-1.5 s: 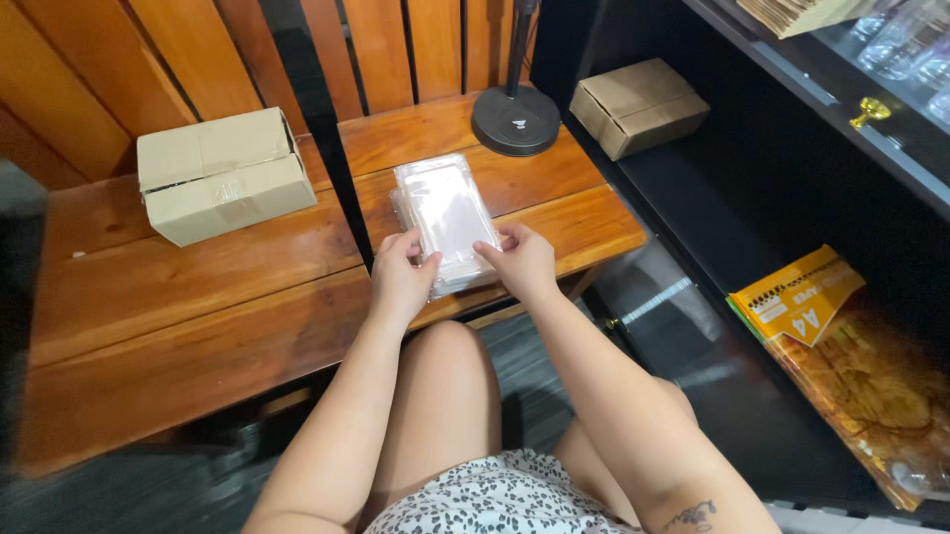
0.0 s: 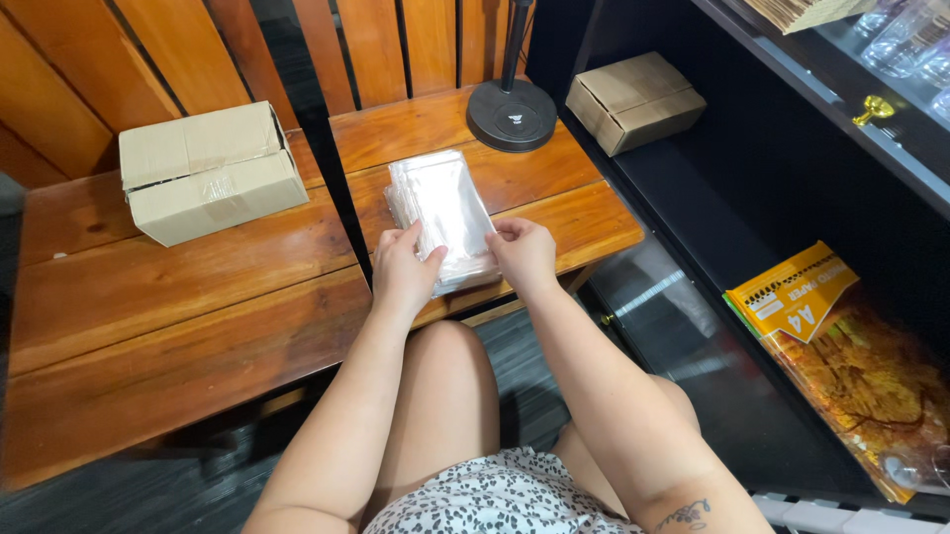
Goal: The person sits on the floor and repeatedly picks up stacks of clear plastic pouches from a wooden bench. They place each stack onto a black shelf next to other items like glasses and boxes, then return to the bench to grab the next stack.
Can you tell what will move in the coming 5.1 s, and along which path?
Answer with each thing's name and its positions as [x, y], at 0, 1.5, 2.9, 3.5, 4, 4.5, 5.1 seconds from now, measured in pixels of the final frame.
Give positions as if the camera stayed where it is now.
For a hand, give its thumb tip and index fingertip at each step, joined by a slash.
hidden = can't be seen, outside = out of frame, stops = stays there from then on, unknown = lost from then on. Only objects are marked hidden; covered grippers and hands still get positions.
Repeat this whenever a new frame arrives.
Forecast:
clear plastic pouch pack: [453, 212] [692, 185] outside outside outside stops
left hand: [444, 250]/[417, 224] [650, 227]/[643, 207] outside outside outside [516, 237]/[516, 214] [415, 250]/[400, 229]
right hand: [491, 237]/[492, 226] [732, 250]/[745, 236] outside outside outside [697, 304]/[694, 297] [500, 231]/[509, 227]

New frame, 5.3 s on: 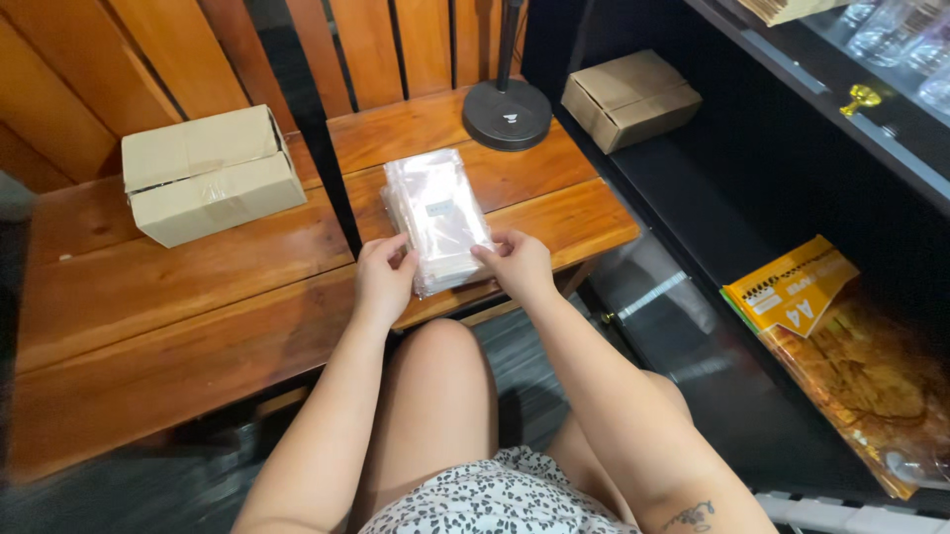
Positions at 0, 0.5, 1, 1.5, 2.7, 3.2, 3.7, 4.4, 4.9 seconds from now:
clear pouch pack with white label: [442, 214] [442, 211] [447, 209] [456, 213] [638, 155] outside outside outside outside
left hand: [415, 254]/[405, 236] [424, 251]/[410, 232] [424, 253]/[411, 230] [432, 255]/[422, 244] [587, 237]/[584, 208] outside outside outside outside
right hand: [468, 253]/[487, 243] [483, 251]/[493, 240] [496, 244]/[498, 239] [490, 249]/[497, 245] [674, 245]/[686, 230] outside outside outside outside

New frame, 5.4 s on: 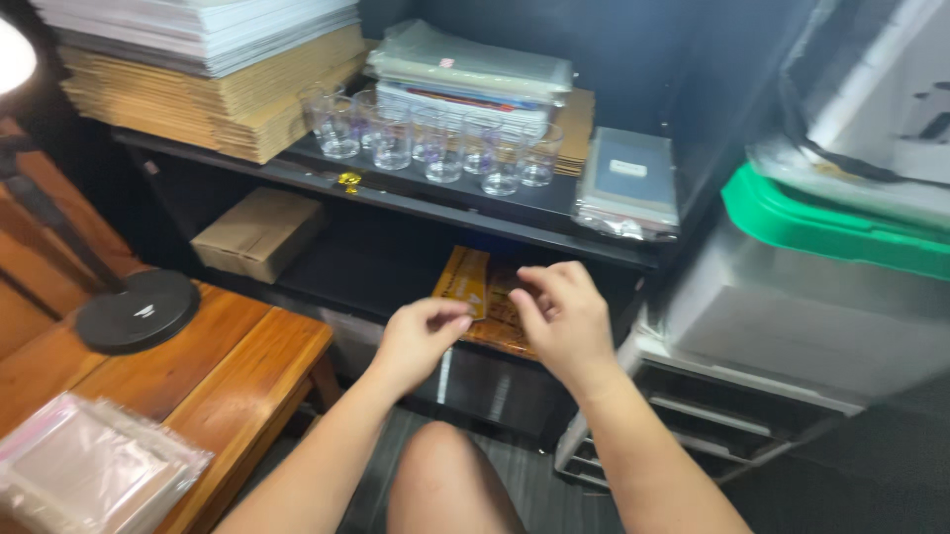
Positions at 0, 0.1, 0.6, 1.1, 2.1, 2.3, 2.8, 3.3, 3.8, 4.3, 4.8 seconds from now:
clear pouch pack with pink strip: [86, 466] [86, 466] [86, 466] [65, 466] [78, 457] [83, 456] [74, 441] [133, 353] [352, 203] [619, 120] [645, 130]
left hand: [469, 320]/[468, 308] [412, 353]/[413, 342] [131, 450]/[123, 440] outside/[29, 520] [74, 526]/[61, 510] [70, 529]/[48, 512] [50, 514]/[29, 507] [129, 432]/[102, 402] [362, 314]/[311, 239] [589, 200]/[568, 136] [617, 196]/[598, 149]
right hand: [516, 292]/[522, 272] [465, 315]/[465, 296] [251, 398]/[250, 382] [134, 464]/[154, 439] [131, 467]/[150, 451] [139, 469]/[159, 449] [150, 463]/[157, 441] [217, 394]/[214, 368] [432, 285]/[433, 248] [653, 203]/[663, 176] [677, 204]/[675, 190]

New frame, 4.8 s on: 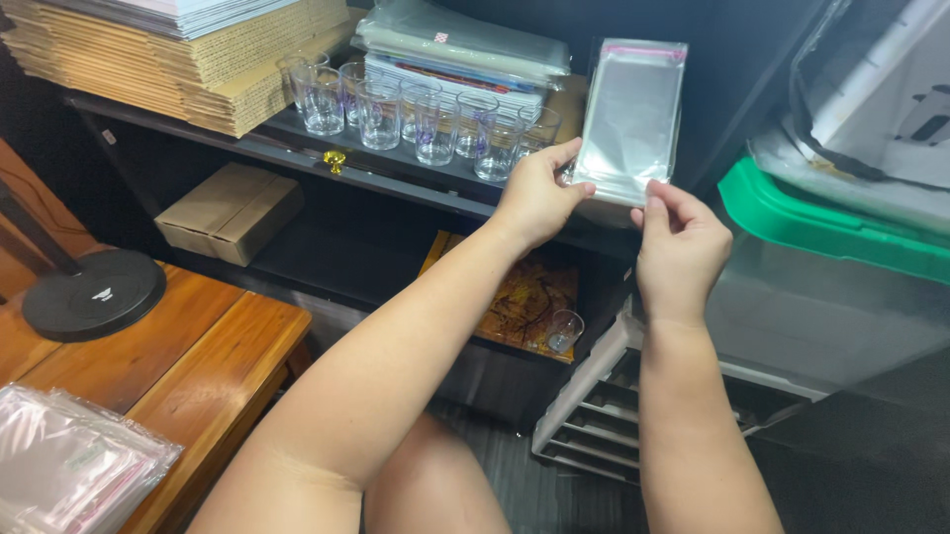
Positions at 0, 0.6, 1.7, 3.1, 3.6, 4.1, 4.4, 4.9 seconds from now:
clear pouch pack with pink strip: [629, 122] [623, 160] stops
clear pouch pack with pink strip and small label: [71, 460] [71, 460] [71, 460] [28, 451] [28, 449] [20, 451] [19, 453] [21, 437]
left hand: [598, 187]/[581, 139] [606, 190]/[587, 162] [541, 238]/[520, 194] [16, 528]/outside [24, 523]/outside [24, 527]/outside [18, 521]/outside [9, 511]/outside
right hand: [657, 197]/[655, 183] [661, 211]/[661, 195] [632, 244]/[639, 219] [64, 484]/[96, 432] [83, 478]/[107, 440] [84, 476]/[98, 444] [95, 455]/[94, 440] [101, 450]/[100, 435]

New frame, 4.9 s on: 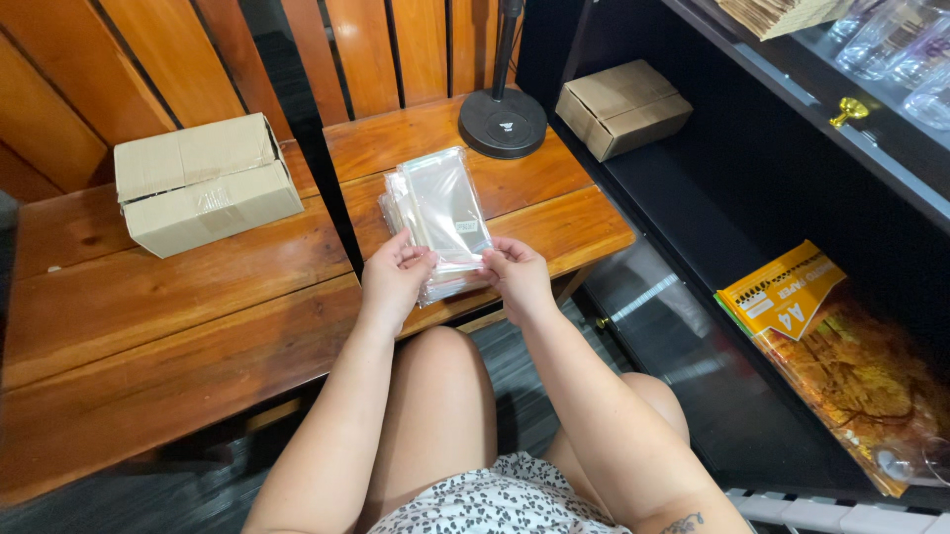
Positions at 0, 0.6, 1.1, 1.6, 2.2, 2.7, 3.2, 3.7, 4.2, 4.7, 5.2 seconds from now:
clear pouch pack with pink strip and small label: [445, 212] [478, 199] [726, 140] outside outside outside outside outside stops
left hand: [435, 257]/[405, 234] [465, 257]/[443, 232] [680, 243]/[664, 179] outside outside outside outside outside [541, 238]/[538, 221] [418, 263]/[406, 244] [431, 272]/[403, 235]
right hand: [483, 254]/[485, 243] [512, 249]/[513, 238] [753, 243]/[764, 222] outside outside outside outside outside [803, 298]/[802, 286] [539, 273]/[542, 262] [460, 275]/[482, 255]

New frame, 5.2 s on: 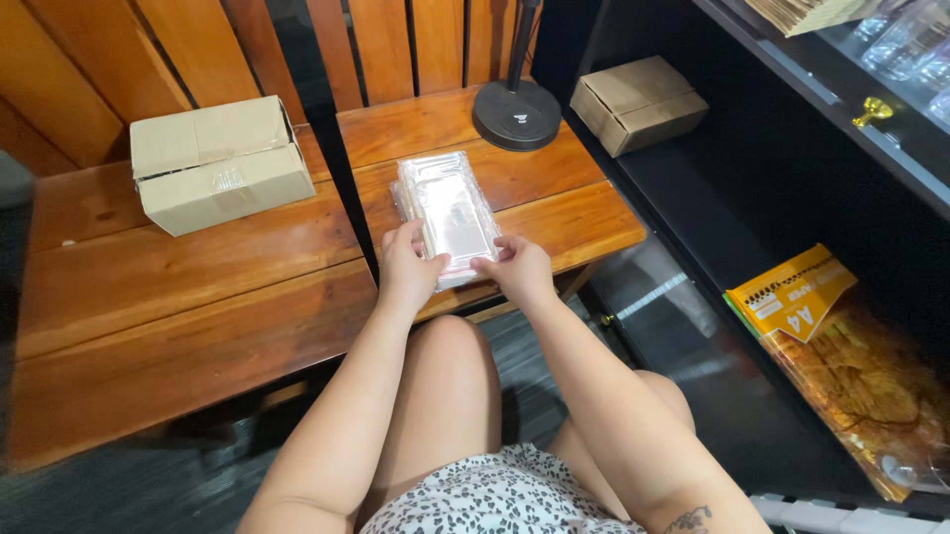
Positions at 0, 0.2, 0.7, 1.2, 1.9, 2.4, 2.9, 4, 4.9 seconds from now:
clear pouch pack with pink strip and small label: [451, 217] [450, 216] [449, 216] [452, 220] [454, 217] [476, 193] [801, 128] outside outside
left hand: [446, 260]/[420, 223] [445, 261]/[417, 223] [428, 242]/[419, 238] [428, 236]/[424, 237] [447, 253]/[412, 225] [466, 249]/[433, 209] [723, 227]/[704, 133] outside outside
right hand: [475, 264]/[497, 245] [477, 265]/[496, 248] [482, 260]/[499, 254] [488, 254]/[496, 258] [487, 253]/[499, 240] [508, 245]/[518, 225] [803, 243]/[821, 209] outside outside

